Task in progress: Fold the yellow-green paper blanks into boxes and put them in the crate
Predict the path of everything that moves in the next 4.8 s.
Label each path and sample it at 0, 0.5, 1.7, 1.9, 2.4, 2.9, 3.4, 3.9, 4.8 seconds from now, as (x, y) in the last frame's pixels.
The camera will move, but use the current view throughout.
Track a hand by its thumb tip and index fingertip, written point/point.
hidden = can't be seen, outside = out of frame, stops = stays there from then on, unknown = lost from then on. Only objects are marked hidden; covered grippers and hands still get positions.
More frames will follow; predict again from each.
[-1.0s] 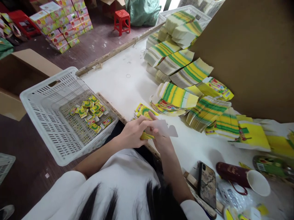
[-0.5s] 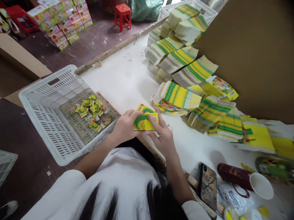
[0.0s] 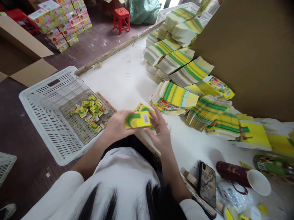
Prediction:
yellow-green paper box: (143, 108) (148, 114) (144, 120) (147, 125) (150, 123) (148, 127) (146, 120) stops
left hand: (134, 126)/(132, 113) (138, 121)/(129, 101) (146, 131)/(143, 115) (147, 134)/(148, 119) (145, 134)/(151, 116) (145, 135)/(150, 122) (144, 129)/(144, 111) (142, 128)/(147, 112) (142, 130)/(148, 112)
right hand: (145, 127)/(155, 108) (150, 124)/(157, 116) (150, 128)/(156, 116) (153, 125)/(159, 107) (162, 120)/(141, 112) (157, 121)/(142, 110) (148, 125)/(148, 114) (149, 125)/(148, 114) (147, 127)/(157, 111)

